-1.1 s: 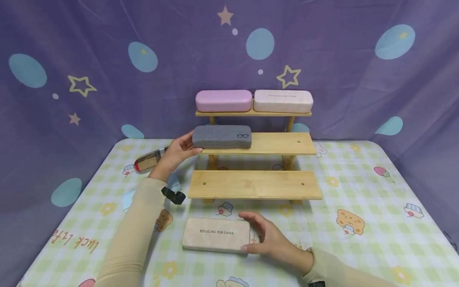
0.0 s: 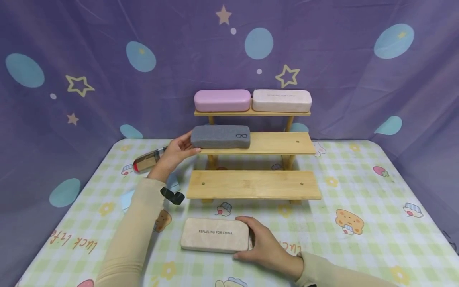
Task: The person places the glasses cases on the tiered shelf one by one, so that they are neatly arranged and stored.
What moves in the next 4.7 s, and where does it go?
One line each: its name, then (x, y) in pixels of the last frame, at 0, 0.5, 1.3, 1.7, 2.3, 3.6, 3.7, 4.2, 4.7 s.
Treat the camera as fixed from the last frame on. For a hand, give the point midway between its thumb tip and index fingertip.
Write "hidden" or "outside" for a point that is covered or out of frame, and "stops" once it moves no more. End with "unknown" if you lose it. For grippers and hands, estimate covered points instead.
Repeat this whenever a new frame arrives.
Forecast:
beige glasses case with lettering: (214, 235) (218, 238) (235, 239) (256, 219) (287, 177) (290, 137) (289, 137) (286, 135) (283, 135)
right hand: (229, 237) (231, 238) (250, 234) (272, 215) (303, 177) (302, 135) (301, 135) (298, 133) (294, 133)

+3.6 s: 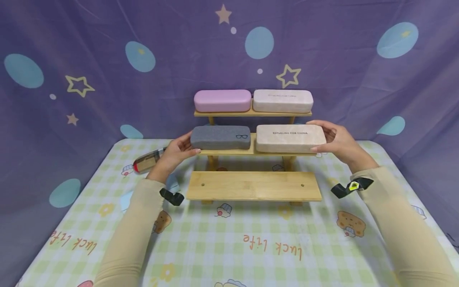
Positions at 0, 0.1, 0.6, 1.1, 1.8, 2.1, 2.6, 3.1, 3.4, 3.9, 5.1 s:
left hand: (193, 139) (193, 139) (193, 139) (193, 139) (193, 138) (193, 139) (192, 139) (193, 138) (192, 139) (178, 147) (128, 183)
right hand: (303, 136) (302, 136) (299, 134) (295, 134) (294, 135) (295, 133) (310, 134) (318, 150) (315, 166) (308, 177) (305, 181)

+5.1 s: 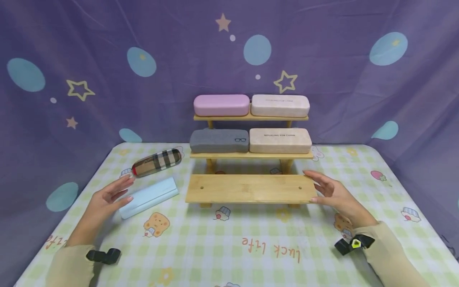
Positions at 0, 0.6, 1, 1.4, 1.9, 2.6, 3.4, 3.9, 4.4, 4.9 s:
light blue glasses case: (148, 198) (148, 198) (148, 198) (149, 197) (148, 197) (147, 198) (141, 189) (150, 179) (177, 179) (217, 182)
left hand: (126, 186) (121, 195) (123, 201) (126, 202) (127, 203) (126, 206) (118, 197) (125, 188) (150, 186) (189, 186)

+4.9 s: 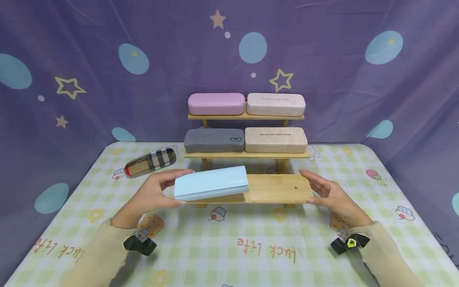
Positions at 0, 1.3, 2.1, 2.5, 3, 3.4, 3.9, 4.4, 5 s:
light blue glasses case: (212, 183) (283, 186) stops
left hand: (184, 187) (255, 185) (255, 185) (256, 184) (247, 181) (208, 169) (153, 162) (138, 155) (139, 155)

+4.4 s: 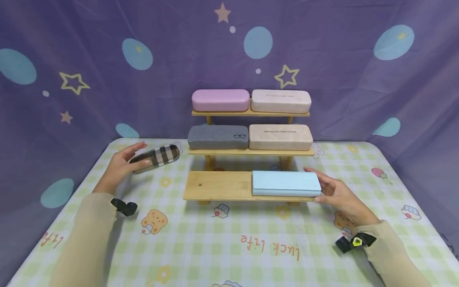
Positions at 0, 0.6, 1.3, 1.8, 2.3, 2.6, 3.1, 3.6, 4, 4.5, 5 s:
plaid glasses case: (154, 159) (155, 157) (156, 157) (150, 156) (147, 153) (144, 155) (158, 166) (186, 173) (206, 178) (214, 179) (215, 180)
left hand: (142, 151) (143, 152) (144, 159) (139, 158) (133, 156) (129, 158) (141, 167) (169, 174) (189, 178) (198, 179) (201, 179)

